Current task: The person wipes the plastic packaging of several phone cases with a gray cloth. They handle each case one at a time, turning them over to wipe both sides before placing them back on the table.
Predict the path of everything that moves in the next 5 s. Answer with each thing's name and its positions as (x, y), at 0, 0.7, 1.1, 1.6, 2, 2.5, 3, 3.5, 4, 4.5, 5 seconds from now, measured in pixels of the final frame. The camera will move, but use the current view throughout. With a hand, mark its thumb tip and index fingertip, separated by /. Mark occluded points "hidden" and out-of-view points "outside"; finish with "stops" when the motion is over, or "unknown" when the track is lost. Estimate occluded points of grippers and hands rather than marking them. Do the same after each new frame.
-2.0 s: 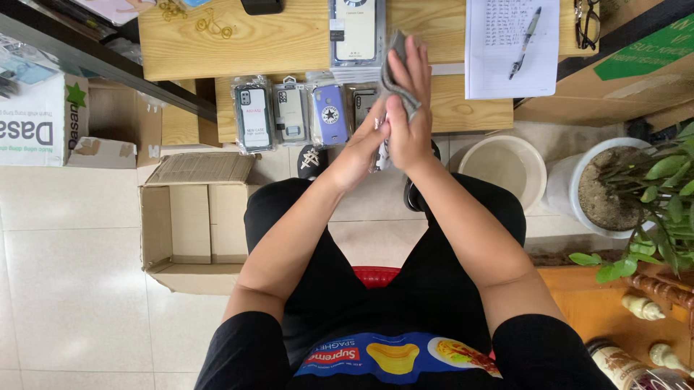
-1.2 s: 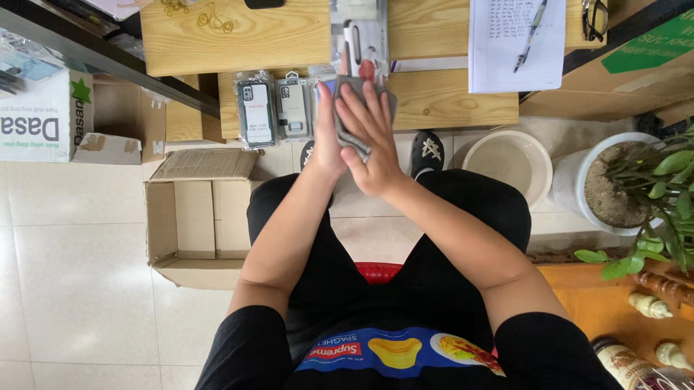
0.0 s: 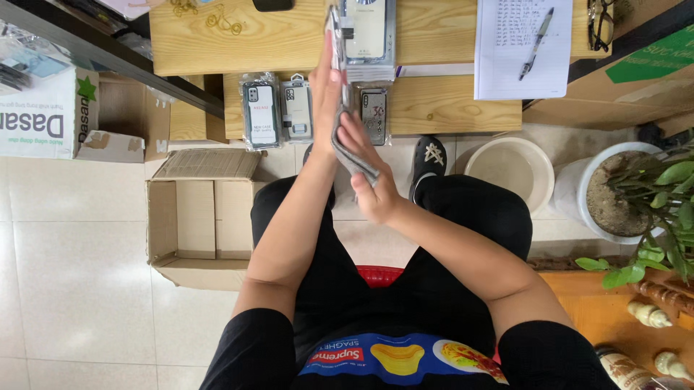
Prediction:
gray cloth: (352, 152) (425, 92) (369, 110) (380, 99) (384, 99) (412, 95) (392, 92) (395, 97) (419, 99) (385, 103) (391, 104)
white rose-print phone case in plastic wrap: (339, 67) (402, 122) (367, 88) (372, 143) (367, 148) (376, 128) (373, 148) (375, 151) (368, 135) (376, 158) (372, 154)
left hand: (333, 80)/(327, 41) (402, 133)/(398, 85) (334, 93)/(366, 77) (384, 126)/(386, 109) (377, 131)/(387, 134) (379, 126)/(386, 83) (386, 134)/(385, 117) (383, 137)/(389, 94) (370, 126)/(372, 70) (386, 141)/(388, 113) (374, 138)/(374, 85)
right hand: (357, 179)/(341, 137) (456, 96)/(426, 49) (367, 158)/(349, 110) (385, 156)/(356, 109) (368, 143)/(352, 107) (426, 91)/(407, 98) (390, 131)/(370, 100) (388, 133)/(373, 104) (440, 97)/(419, 83) (388, 153)/(367, 107) (400, 139)/(375, 109)

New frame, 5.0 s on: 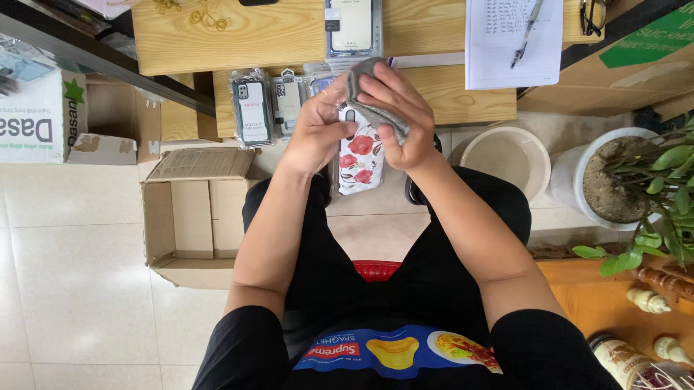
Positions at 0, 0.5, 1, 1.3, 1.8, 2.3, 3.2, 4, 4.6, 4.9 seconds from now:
gray cloth: (375, 95) (400, 96) (372, 87) (399, 79) (373, 95) (367, 96) (375, 93) (404, 74) (386, 99) (396, 86)
white rose-print phone case in plastic wrap: (360, 147) (355, 130) (366, 147) (376, 145) (362, 157) (357, 159) (359, 143) (364, 147) (346, 132) (346, 115)
left hand: (362, 131)/(359, 77) (351, 121)/(350, 64) (372, 125)/(382, 80) (374, 142)/(386, 85) (374, 132)/(383, 118) (368, 135)/(367, 136) (362, 131)/(358, 80) (373, 126)/(371, 80) (333, 105)/(332, 58) (329, 82)/(341, 69)
right hand: (385, 131)/(360, 101) (433, 84)/(427, 92) (372, 112)/(374, 74) (405, 83)/(387, 84) (368, 152)/(343, 106) (358, 148)/(339, 106) (381, 127)/(367, 90) (394, 121)/(387, 76) (398, 98)/(404, 128) (426, 86)/(424, 92)

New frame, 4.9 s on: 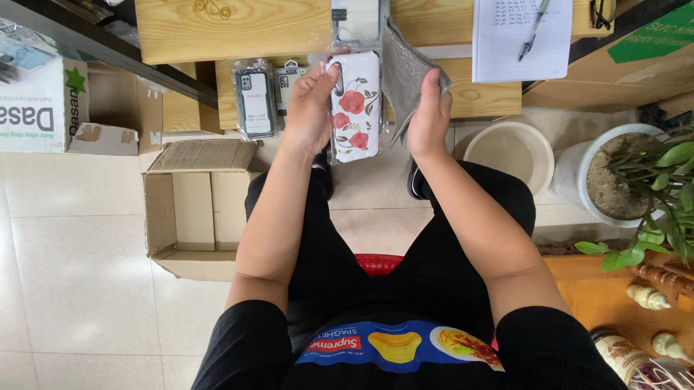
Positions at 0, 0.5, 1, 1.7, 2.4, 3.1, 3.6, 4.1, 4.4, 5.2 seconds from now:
gray cloth: (404, 78) (365, 99) (359, 99) (406, 93) (449, 63) (426, 78) (413, 95) (445, 68) (410, 89) (371, 115)
white rose-print phone case in plastic wrap: (355, 106) (365, 80) (353, 65) (316, 54) (395, 114) (336, 57) (383, 77) (354, 51) (353, 48) (328, 37)
left hand: (338, 72)/(350, 59) (326, 64)/(359, 38) (326, 69)/(335, 29) (301, 58)/(292, 29) (392, 117)/(399, 81) (318, 61)/(314, 36) (382, 101)/(385, 84) (354, 75)/(354, 53) (360, 74)/(358, 71) (338, 65)/(329, 78)
right hand: (436, 77)/(433, 85) (351, 147)/(338, 101) (341, 143)/(328, 109) (431, 84)/(423, 88) (461, 73)/(449, 33) (457, 69)/(451, 81) (430, 76)/(407, 55) (492, 54)/(460, 28) (447, 75)/(431, 69) (394, 109)/(378, 101)

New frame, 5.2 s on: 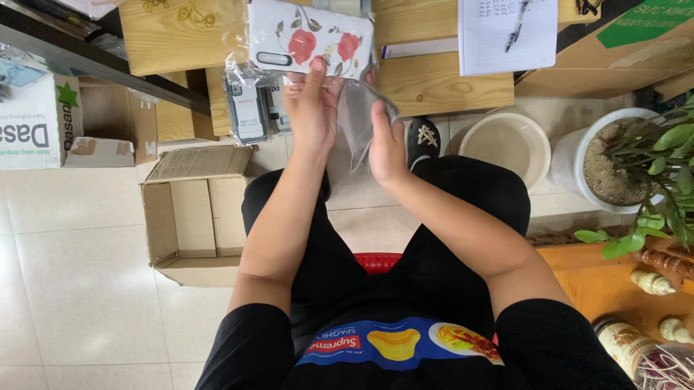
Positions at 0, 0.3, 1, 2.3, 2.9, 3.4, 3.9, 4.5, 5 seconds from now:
gray cloth: (359, 115) (359, 120) (337, 116) (351, 107) (413, 50) (344, 125) (411, 57) (344, 106) (396, 69)
white rose-print phone case in plastic wrap: (310, 40) (299, 39) (324, 68) (351, 76) (392, 124) (305, 68) (369, 103) (342, 66) (385, 130)
left hand: (322, 67)/(314, 81) (306, 64)/(306, 63) (280, 65)/(350, 47) (320, 79)/(362, 63) (389, 124)/(398, 79) (276, 65)/(321, 42) (346, 92)/(371, 71) (306, 74)/(333, 49) (383, 121)/(385, 83)
right hand: (380, 108)/(366, 101) (390, 94)/(381, 98) (315, 173)/(302, 139) (333, 148)/(329, 101) (446, 43)/(414, 33) (351, 138)/(344, 104) (436, 48)/(427, 56) (326, 144)/(318, 102) (394, 75)/(387, 32)

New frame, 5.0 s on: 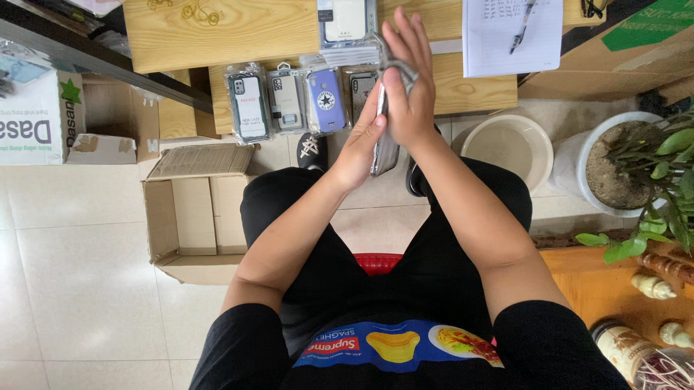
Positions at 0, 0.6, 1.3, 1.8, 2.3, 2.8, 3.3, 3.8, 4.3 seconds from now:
gray cloth: (396, 69) (388, 86) (395, 74) (371, 79) (370, 80) (364, 92) (396, 70) (369, 80) (369, 83)
white rose-print phone case in plastic wrap: (385, 130) (321, 74) (360, 124) (358, 133) (355, 129) (354, 127) (373, 135) (359, 140) (358, 144)
left hand: (382, 122)/(385, 83) (303, 68)/(296, 38) (365, 109)/(367, 74) (364, 119)/(371, 100) (363, 117)/(369, 77) (362, 105)/(362, 57) (381, 126)/(381, 76) (363, 122)/(357, 66) (360, 127)/(357, 66)
right hand: (394, 75)/(387, 32) (393, 107)/(385, 68) (415, 65)/(403, 38) (370, 117)/(349, 88) (377, 108)/(358, 83) (366, 128)/(349, 92) (402, 69)/(387, 72) (369, 120)/(350, 86) (373, 114)/(354, 88)

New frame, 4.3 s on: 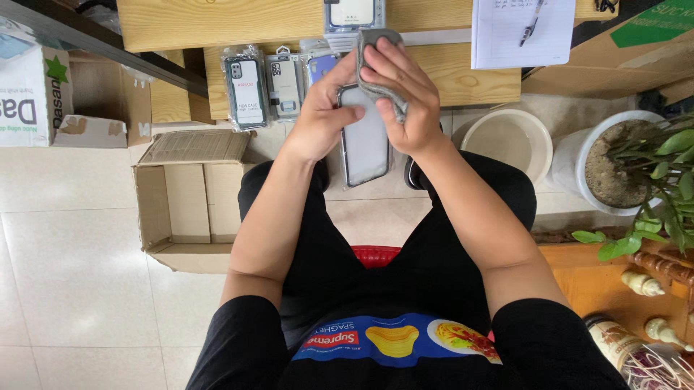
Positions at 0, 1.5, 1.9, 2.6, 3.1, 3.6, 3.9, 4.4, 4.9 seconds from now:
gray cloth: (380, 70) (372, 75) (371, 78) (421, 58) (431, 45) (389, 56) (376, 50) (421, 53) (404, 40)
white rose-print phone case in plastic wrap: (364, 134) (374, 140) (369, 143) (349, 96) (343, 71) (366, 96) (370, 121) (370, 113) (378, 124)
left hand: (366, 117)/(366, 53) (379, 112)/(384, 99) (380, 111)/(388, 94) (345, 88)/(344, 18) (339, 63)/outside (363, 87)/(362, 11) (375, 106)/(381, 42) (362, 112)/(372, 35) (370, 124)/(390, 51)
right hand: (383, 104)/(363, 75) (366, 116)/(342, 92) (364, 124)/(338, 99) (460, 44)/(463, 40) (481, 27)/(476, 27) (400, 98)/(383, 46) (376, 71)/(379, 34) (442, 40)/(421, 36) (409, 51)/(403, 24)

